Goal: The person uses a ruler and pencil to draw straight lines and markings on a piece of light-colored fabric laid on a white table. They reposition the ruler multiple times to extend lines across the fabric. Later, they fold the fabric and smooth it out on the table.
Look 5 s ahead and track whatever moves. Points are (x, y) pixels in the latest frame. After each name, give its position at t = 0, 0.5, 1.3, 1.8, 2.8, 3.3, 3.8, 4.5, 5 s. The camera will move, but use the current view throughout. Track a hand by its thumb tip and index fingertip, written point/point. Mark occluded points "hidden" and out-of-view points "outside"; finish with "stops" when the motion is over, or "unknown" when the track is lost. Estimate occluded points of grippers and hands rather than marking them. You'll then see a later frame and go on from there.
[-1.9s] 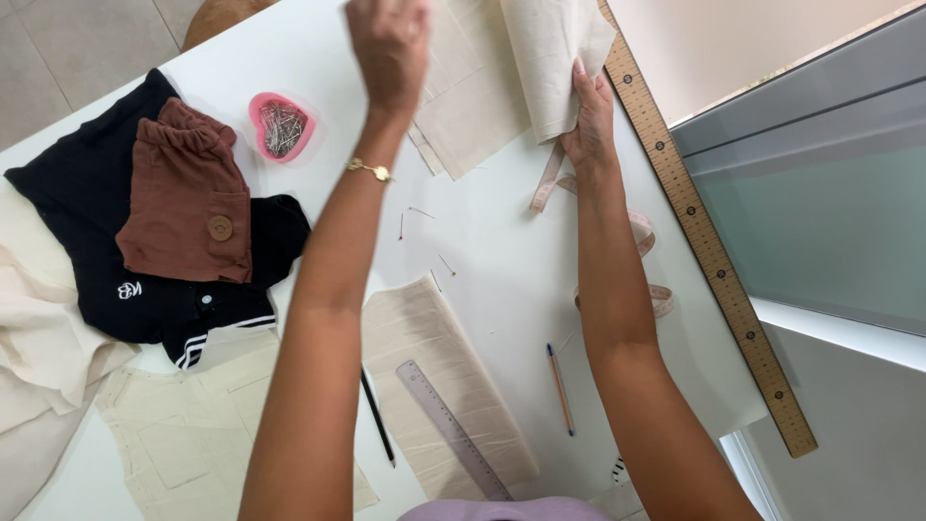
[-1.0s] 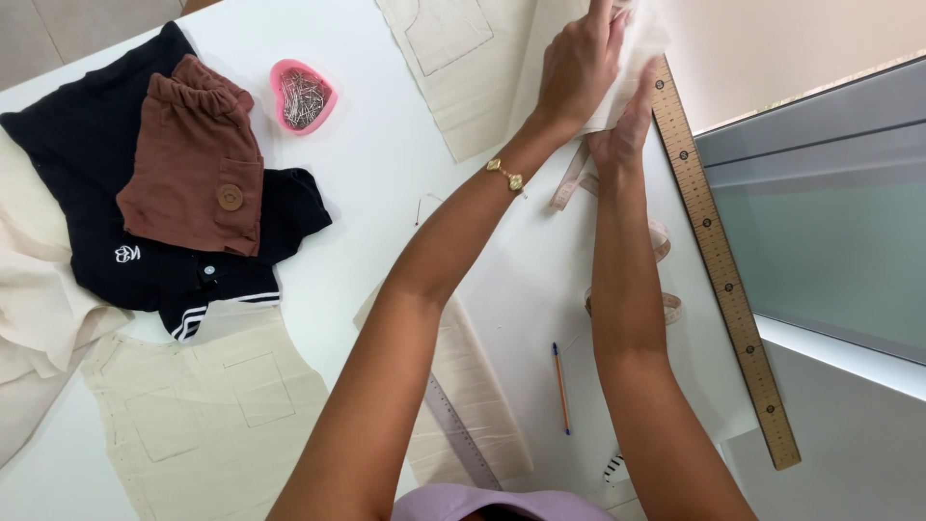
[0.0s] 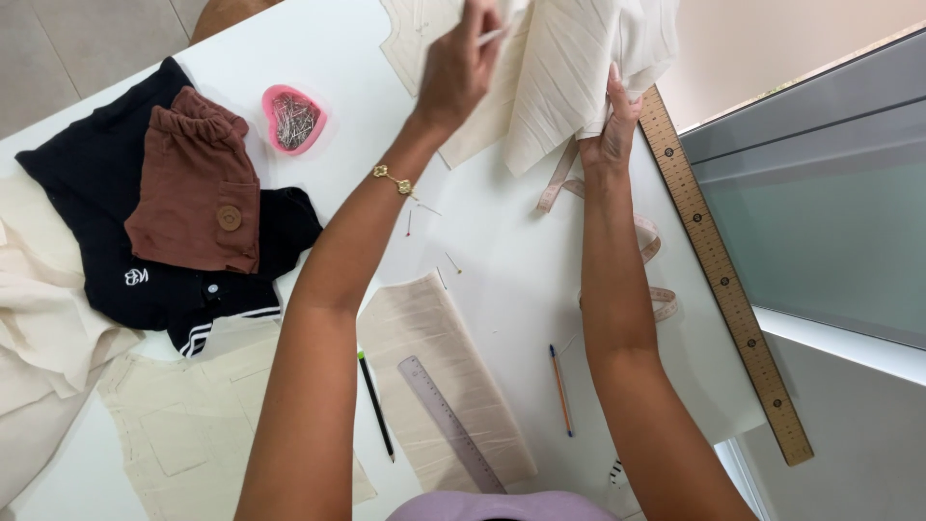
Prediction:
stack of cream fabric pieces: (579, 69) (586, 79) outside hidden hidden hidden hidden hidden hidden
small cream shorts pattern piece: (489, 80) (303, 269) outside outside outside outside outside outside outside
large cream bodice pattern piece: (217, 427) (217, 427) (217, 427) (217, 427) (217, 427) (217, 489) (172, 468) (192, 444) (216, 443)
left hand: (496, 23)/(490, 4) (161, 176)/(132, 141) outside outside outside/(160, 506) (207, 436)/(141, 436) (125, 433)/(98, 431) (190, 511)/(195, 469) outside
right hand: (611, 69)/(618, 43) (593, 79)/(599, 49) outside outside outside outside outside outside outside

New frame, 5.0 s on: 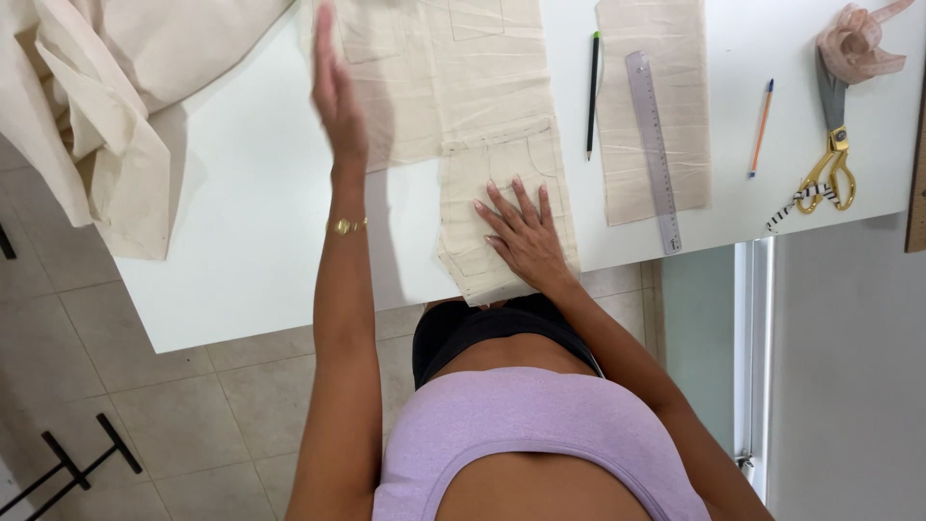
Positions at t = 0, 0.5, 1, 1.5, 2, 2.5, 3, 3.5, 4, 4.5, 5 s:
left hand: (337, 59)/(323, 12) (419, 203)/(416, 170) (391, 207)/(387, 176) (289, 256)/(288, 253) (299, 259)/(300, 258) (307, 265)/(304, 267) (287, 263)/(295, 254) (291, 260)/(297, 251) (292, 260)/(298, 251) (291, 260)/(297, 251) (262, 350)/(274, 308)
right hand: (485, 235)/(476, 203) (478, 231)/(467, 199) (575, 206)/(585, 165) (626, 211)/(622, 198) (615, 213)/(602, 210) (612, 212)/(602, 210) (611, 212)/(601, 211) (611, 213)/(601, 212) (611, 213)/(600, 211) (611, 213)/(599, 211) (615, 260)/(611, 230)

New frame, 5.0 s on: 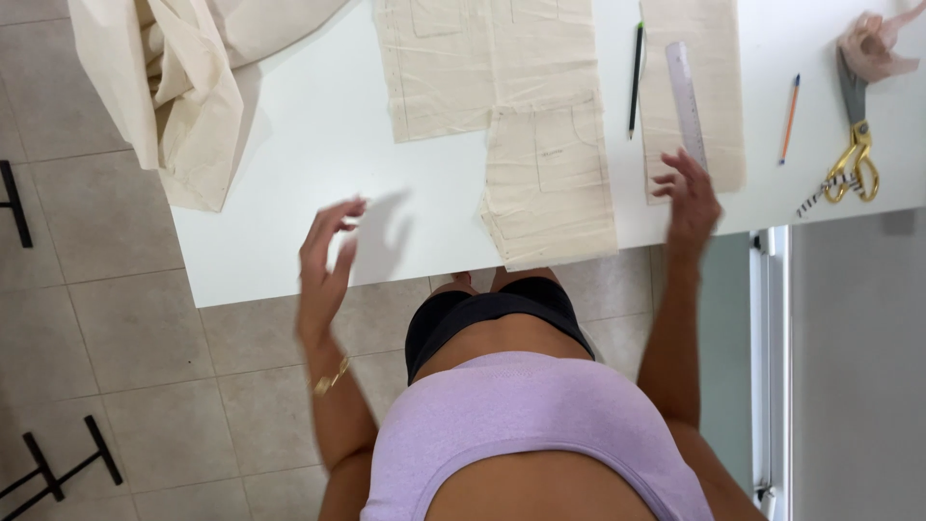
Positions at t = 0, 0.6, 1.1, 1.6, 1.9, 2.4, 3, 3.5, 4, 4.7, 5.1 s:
left hand: (351, 236)/(361, 202) (439, 485)/(510, 450) (432, 480)/(501, 441) (408, 404)/(470, 352) (409, 399)/(471, 357) (418, 396)/(473, 360) (425, 390)/(471, 365) (449, 199)/(429, 154) (415, 192)/(406, 167) (414, 188)/(414, 160) (393, 194)/(387, 164)
right hand: (683, 182)/(680, 153) (664, 447)/(585, 463) (634, 425)/(575, 451) (617, 384)/(546, 358) (629, 380)/(558, 352) (642, 387)/(579, 357) (640, 400)/(587, 366) (645, 193)/(640, 175) (627, 142)/(623, 140) (624, 144)/(623, 145) (635, 165)/(635, 159)

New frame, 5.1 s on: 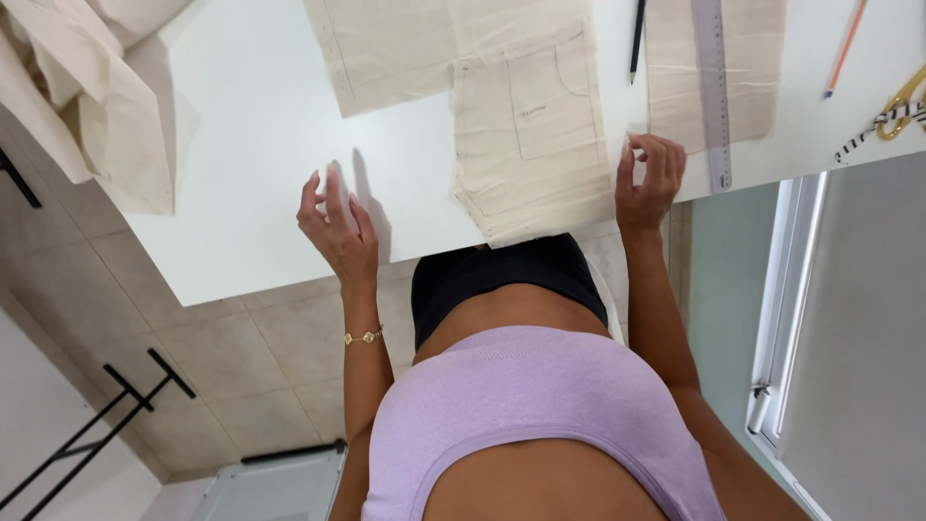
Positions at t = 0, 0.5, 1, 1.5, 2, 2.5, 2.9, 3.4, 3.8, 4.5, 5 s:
small cream shorts pattern piece: (530, 140) (530, 140) (530, 140) (530, 140) (530, 140) (530, 140) (530, 140) (530, 140) (530, 140) (536, 157) (519, 185)
clear plastic ruler: (713, 87) (713, 87) (713, 87) (713, 87) (713, 87) (713, 87) (713, 87) (705, 60) (704, 60) (633, 70) (486, 78)
left hand: (348, 200)/(332, 173) (346, 207)/(338, 180) (346, 206)/(343, 182) (348, 207)/(337, 181) (349, 207)/(338, 182) (348, 209)/(338, 183) (351, 209)/(341, 181) (345, 209)/(336, 181) (338, 215)/(331, 188) (527, 88)/(531, 30) (489, 160)/(489, 114)
right hand: (629, 145)/(629, 136) (619, 172)/(620, 145) (625, 173)/(619, 150) (634, 169)/(627, 154) (635, 168)/(629, 154) (636, 168)/(629, 154) (639, 168)/(633, 155) (703, 157)/(724, 135) (700, 151)/(720, 128) (670, 137)/(686, 119) (531, 86)/(519, 60)

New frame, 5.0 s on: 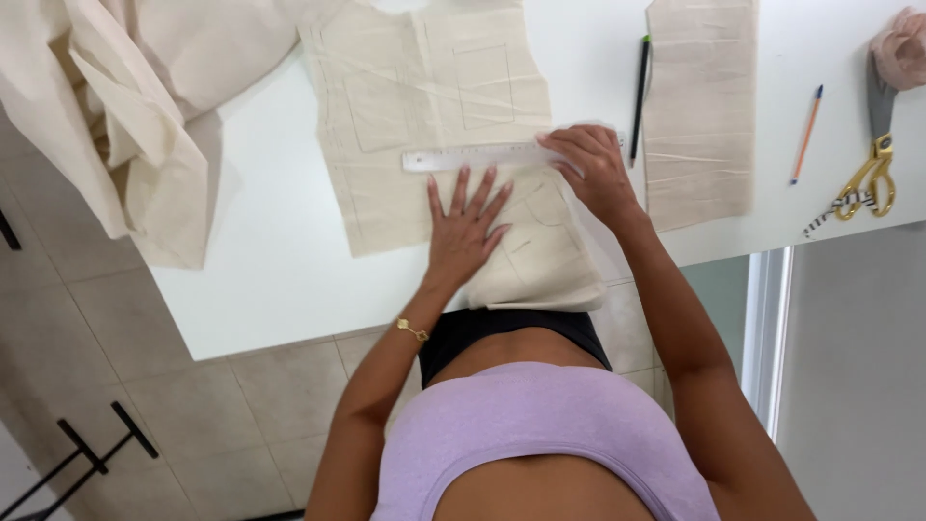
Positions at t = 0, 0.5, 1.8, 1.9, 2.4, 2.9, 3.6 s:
small cream shorts pattern piece: (532, 246) (532, 244) (540, 260) (541, 260) (659, 208) (664, 171) (664, 171)
clear plastic ruler: (509, 153) (510, 161) (516, 169) (519, 162) (821, 77) (661, 119) (498, 181)
black pencil with green end: (639, 101) (646, 93) (586, 166) (586, 156) (843, 189) (776, 143) (590, 180)
left hand: (511, 223)/(514, 184) (512, 227)/(512, 193) (527, 298)/(548, 264) (531, 294)/(548, 269) (675, 188)/(687, 204) (525, 190)/(535, 159) (426, 217)/(435, 193)
right hand: (550, 162)/(541, 141) (623, 125)/(646, 107) (564, 169)/(548, 159) (566, 159)/(551, 153) (811, 170)/(807, 171) (708, 153)/(727, 143) (541, 200)/(543, 185)

